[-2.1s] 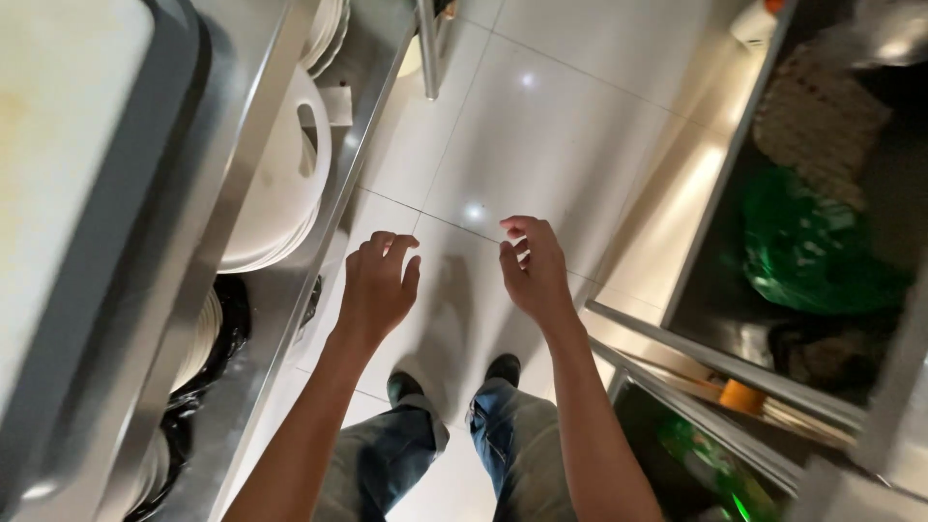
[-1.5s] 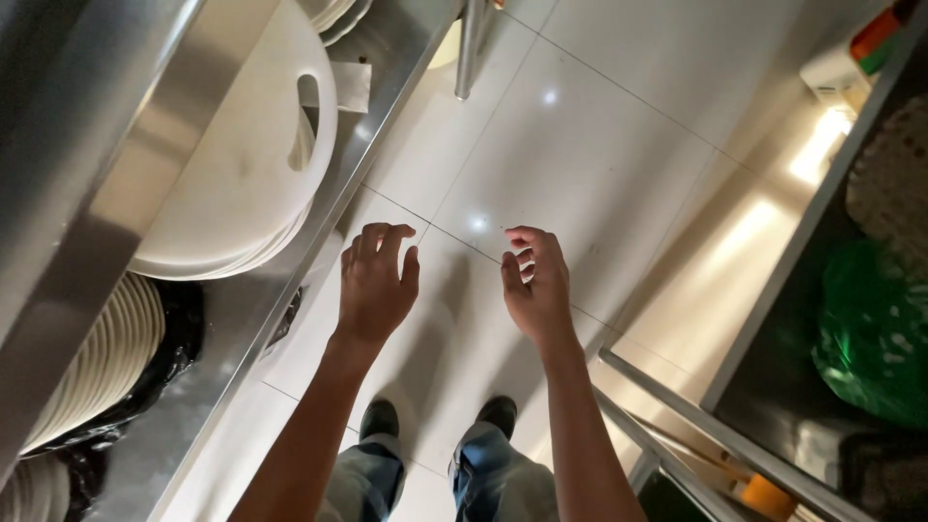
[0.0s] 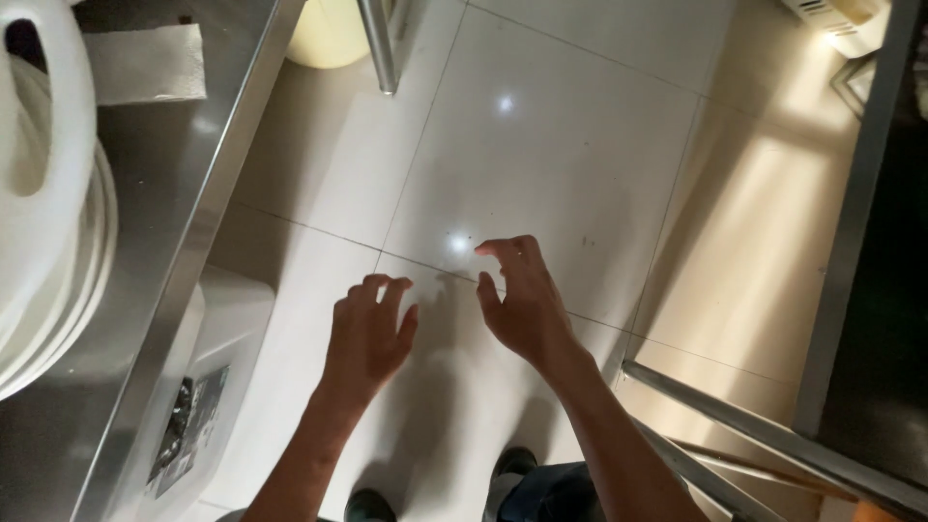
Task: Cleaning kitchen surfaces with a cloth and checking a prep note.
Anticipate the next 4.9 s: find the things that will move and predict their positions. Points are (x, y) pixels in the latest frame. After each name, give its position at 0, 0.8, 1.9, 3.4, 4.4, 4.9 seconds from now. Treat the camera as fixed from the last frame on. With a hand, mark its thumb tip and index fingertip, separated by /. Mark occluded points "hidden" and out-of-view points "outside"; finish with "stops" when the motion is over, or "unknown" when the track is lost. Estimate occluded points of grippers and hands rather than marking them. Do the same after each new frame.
round white cutting board: (29, 181) (29, 181) (29, 181) (67, 224) (344, 137) (367, 156)
left hand: (414, 307)/(406, 283) (413, 332)/(406, 304) (136, 448)/(116, 427) outside (252, 344)/(230, 299) (230, 317)/(245, 281)
right hand: (481, 278)/(481, 249) (480, 313)/(480, 276) (167, 372)/(159, 320) (140, 349)/(141, 305) (398, 290)/(416, 249) (396, 311)/(419, 270)

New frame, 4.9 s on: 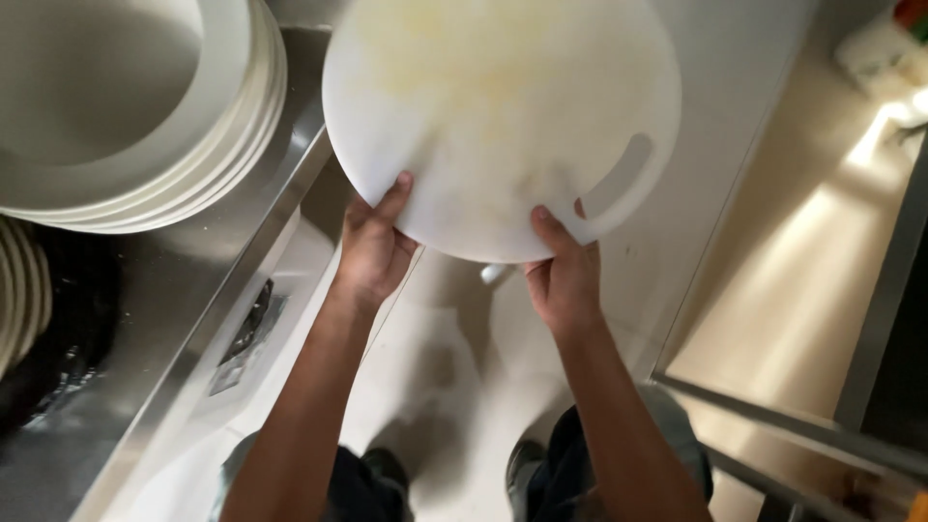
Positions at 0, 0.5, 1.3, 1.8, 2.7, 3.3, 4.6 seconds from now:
round white cutting board: (502, 101) (592, 134) hidden hidden hidden hidden hidden
left hand: (405, 180)/(410, 162) (499, 195)/(499, 171) unknown
right hand: (543, 213)/(560, 187) (608, 245)/(622, 218) unknown

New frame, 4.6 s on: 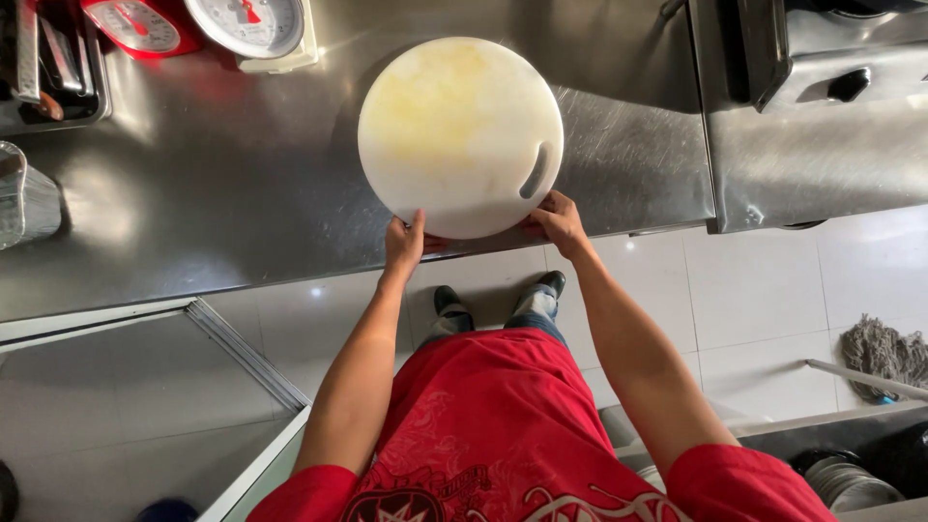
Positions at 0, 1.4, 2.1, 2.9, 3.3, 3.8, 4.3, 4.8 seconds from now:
round white cutting board: (460, 138) (461, 122) (468, 130) (472, 131) (473, 128) (473, 130) (536, 98) (574, 81)
left hand: (425, 208)/(423, 211) (450, 222)/(418, 161) (442, 219)/(424, 173) (431, 229)/(432, 186) (435, 227)/(436, 185) (425, 218)/(439, 187) (490, 190)/(511, 160) (538, 171)/(551, 147)
right hand: (528, 206)/(528, 197) (538, 185)/(532, 202) (532, 188)/(540, 157) (531, 186)/(537, 149) (533, 184)/(540, 145) (488, 189)/(522, 151) (551, 155)/(590, 119) (596, 145)/(630, 96)

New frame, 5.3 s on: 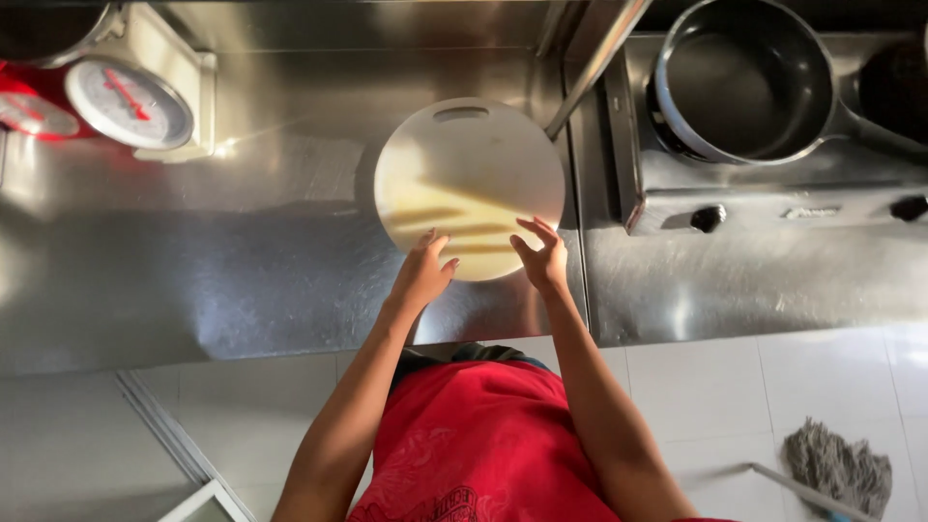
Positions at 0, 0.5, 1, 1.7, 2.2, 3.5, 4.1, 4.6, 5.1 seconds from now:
left hand: (456, 261)/(448, 234) (508, 311)/(523, 295) (570, 469)/(591, 460) outside outside outside outside outside outside
right hand: (513, 238)/(521, 218) (579, 318)/(583, 307) outside outside outside outside outside outside outside

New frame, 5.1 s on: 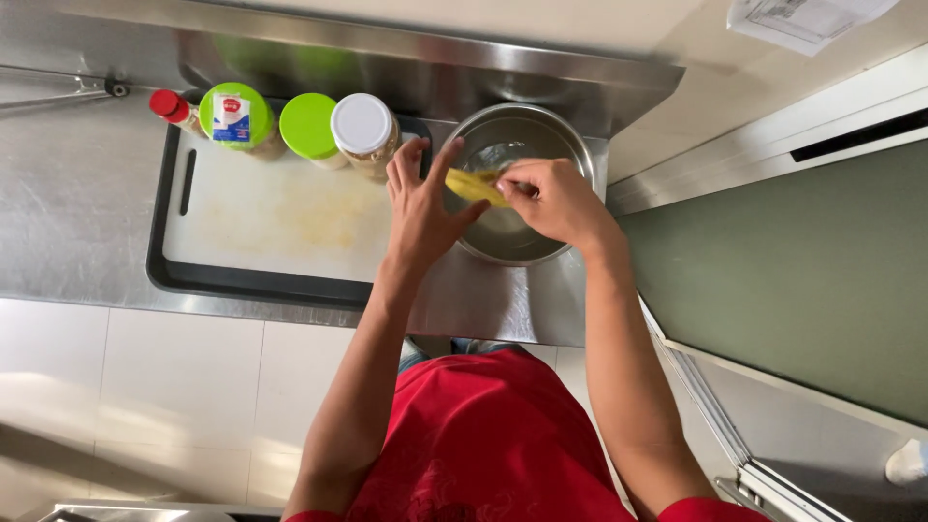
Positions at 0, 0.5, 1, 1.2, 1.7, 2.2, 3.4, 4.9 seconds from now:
yellow paper note: (476, 187) (447, 204) (359, 201) (316, 192) (296, 227) (392, 230) (604, 260) (725, 245)
left hand: (482, 207)/(457, 141) (450, 206)/(439, 190) (338, 208)/(327, 190) (282, 210)/(277, 194) (279, 243)/(274, 179) (373, 243)/(378, 233) (574, 267)/(570, 258) (710, 236)/(709, 220)
right hand: (500, 186)/(499, 184) (507, 166)/(501, 155) (399, 207)/(396, 190) (372, 193)/(369, 179) (328, 228)/(332, 218) (417, 240)/(429, 214) (646, 250)/(644, 242) (770, 228)/(742, 225)

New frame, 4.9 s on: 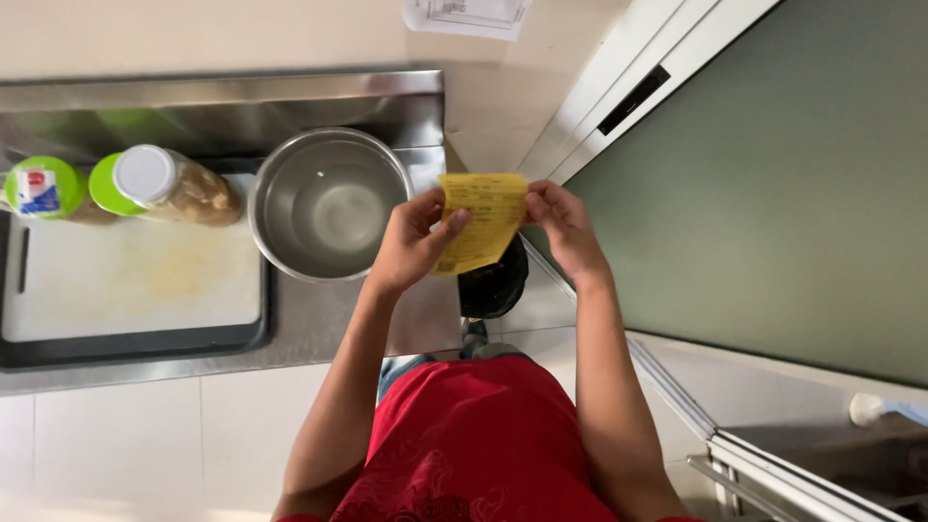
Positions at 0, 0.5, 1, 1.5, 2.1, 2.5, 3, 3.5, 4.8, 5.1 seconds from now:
yellow paper note: (478, 219) (495, 204) (497, 201) (499, 199) (500, 189) (502, 189) (511, 192) (517, 189) (501, 207) (501, 205)
left hand: (465, 214)/(471, 199) (453, 193)/(467, 194) (445, 185)/(464, 186) (452, 183)/(467, 183) (460, 197)/(466, 188) (469, 204)/(465, 190) (479, 211)/(470, 197) (487, 215)/(475, 197) (440, 193)/(426, 170) (446, 195)/(437, 178)
right hand: (532, 197)/(519, 199) (539, 178)/(533, 182) (539, 171)/(532, 172) (544, 166)/(535, 171) (542, 176)/(537, 180) (540, 198)/(543, 182) (528, 213)/(528, 185) (528, 210)/(534, 183) (513, 212)/(511, 186) (510, 217)/(509, 194)

